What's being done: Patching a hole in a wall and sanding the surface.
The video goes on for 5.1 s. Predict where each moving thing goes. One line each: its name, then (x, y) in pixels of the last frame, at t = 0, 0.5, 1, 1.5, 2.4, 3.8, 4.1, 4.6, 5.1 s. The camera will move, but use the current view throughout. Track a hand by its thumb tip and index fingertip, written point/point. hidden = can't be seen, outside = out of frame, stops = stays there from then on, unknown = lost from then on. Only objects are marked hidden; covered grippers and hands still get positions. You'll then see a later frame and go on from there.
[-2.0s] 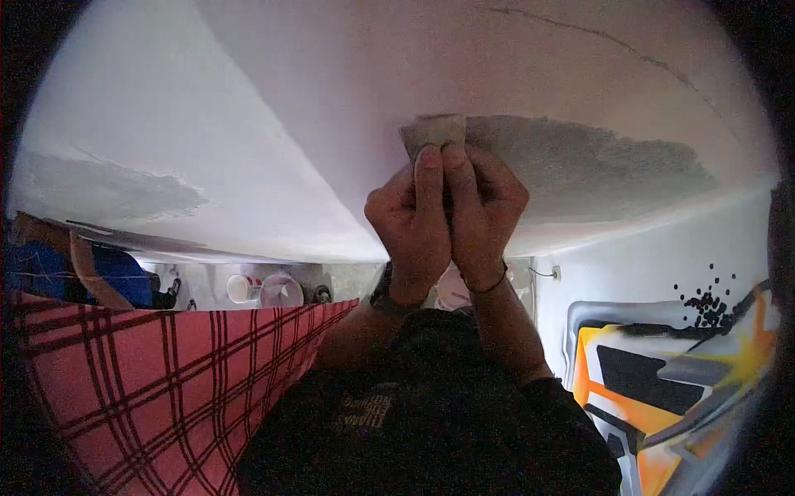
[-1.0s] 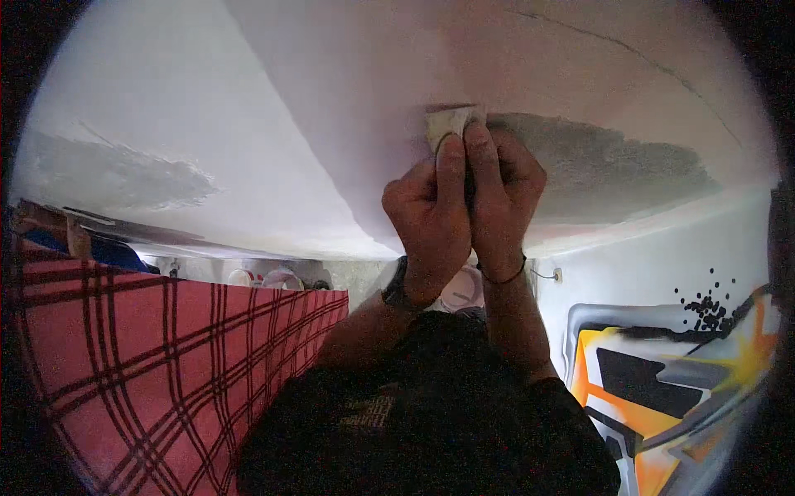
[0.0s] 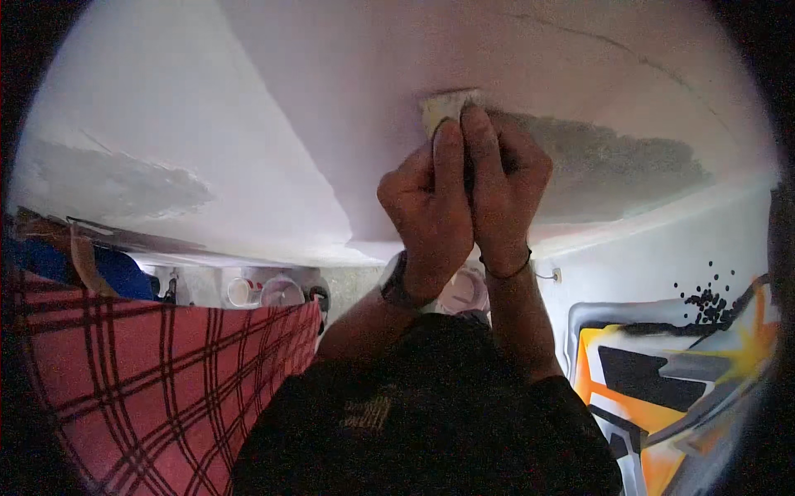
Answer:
metal putty knife: (452, 113) (458, 115) (455, 112) (464, 95) (474, 106) (491, 82) (473, 84) (474, 52) (481, 67)
left hand: (447, 138)/(462, 174) (456, 131)/(465, 175) (453, 117)/(466, 158) (461, 117)/(465, 164) (469, 127)/(473, 165) (489, 106)/(499, 150) (471, 97)/(481, 146) (472, 79)/(479, 134) (477, 85)/(485, 135)
right hand: (474, 122)/(467, 142) (486, 114)/(479, 139) (482, 104)/(472, 123) (488, 105)/(482, 131) (494, 119)/(485, 141) (516, 97)/(502, 110) (500, 93)/(487, 105) (503, 68)/(493, 87) (508, 73)/(494, 89)

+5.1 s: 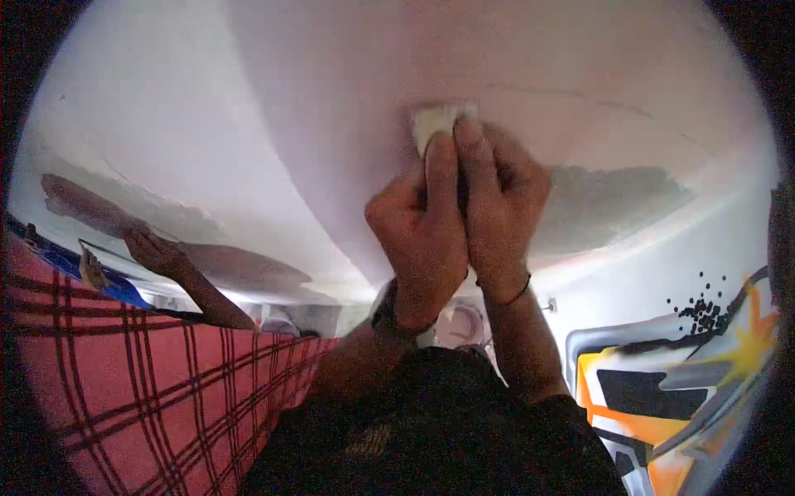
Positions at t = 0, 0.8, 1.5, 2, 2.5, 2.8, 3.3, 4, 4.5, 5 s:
metal putty knife: (445, 125) (446, 127) (462, 114) (446, 160) (455, 151) (450, 164) (443, 154) (436, 171) (435, 179) (441, 176)
left hand: (440, 145)/(453, 189) (445, 128)/(460, 180) (461, 139)/(468, 186) (444, 168)/(455, 199) (450, 156)/(463, 190) (444, 171)/(457, 202) (435, 174)/(447, 211) (431, 182)/(442, 217) (430, 190)/(439, 223) (434, 182)/(442, 217)
right hand: (469, 130)/(459, 144) (475, 124)/(466, 139) (486, 127)/(473, 136) (467, 154)/(460, 167) (474, 143)/(469, 157) (465, 162)/(461, 176) (461, 162)/(455, 183) (459, 174)/(453, 195) (455, 177)/(446, 199) (458, 172)/(455, 199)

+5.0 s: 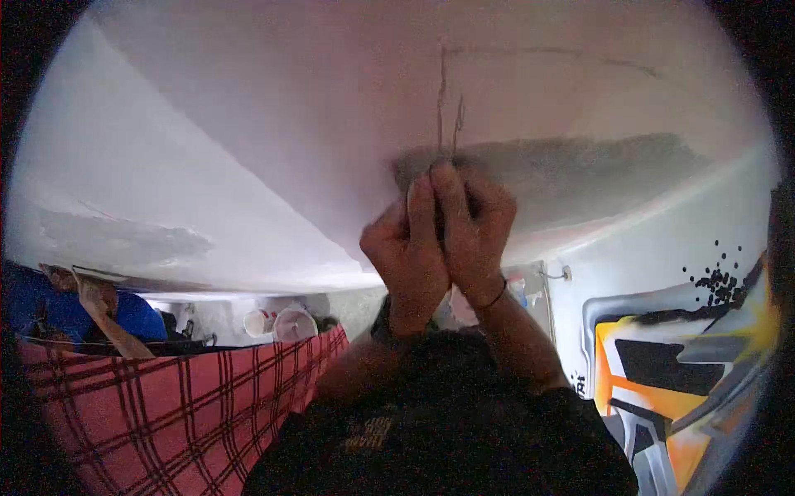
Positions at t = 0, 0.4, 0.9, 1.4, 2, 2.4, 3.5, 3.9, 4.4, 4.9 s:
metal putty knife: (424, 169) (423, 169) (426, 142) (431, 104) (429, 110) (433, 93) (437, 99) (437, 121) (437, 89) (431, 83)
left hand: (415, 177)/(430, 213) (417, 184)/(431, 217) (418, 170)/(432, 204) (424, 141)/(439, 189) (426, 133)/(440, 187) (431, 120)/(443, 171) (433, 127)/(444, 172) (430, 130)/(437, 182) (434, 111)/(451, 160) (426, 107)/(443, 159)
right hand: (441, 163)/(442, 192) (441, 169)/(443, 196) (447, 154)/(444, 176) (456, 128)/(453, 152) (457, 118)/(448, 140) (467, 108)/(457, 131) (465, 115)/(456, 141) (460, 105)/(452, 131) (468, 94)/(462, 126) (460, 91)/(457, 124)

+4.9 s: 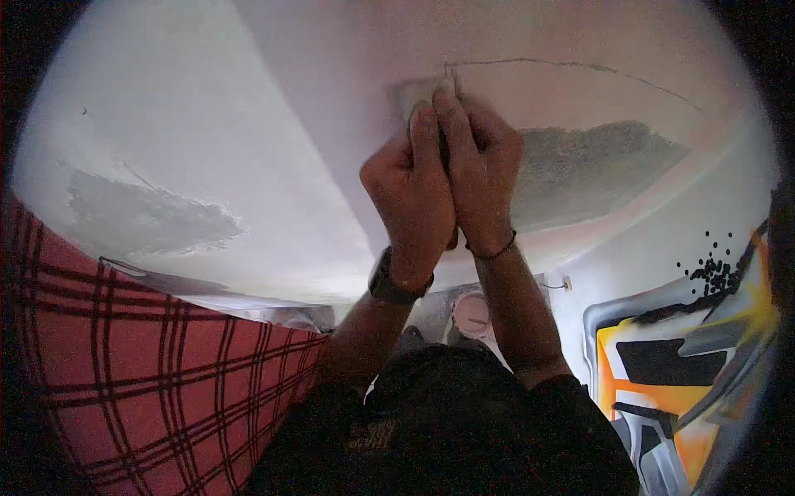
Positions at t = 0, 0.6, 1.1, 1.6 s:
metal putty knife: (427, 97) (427, 109) (430, 123) (431, 132)
left hand: (424, 115)/(439, 156) (424, 116)/(436, 153) (425, 131)/(435, 168) (429, 153)/(438, 187)
right hand: (449, 101)/(448, 128) (445, 102)/(447, 129) (451, 121)/(447, 146) (451, 143)/(450, 170)

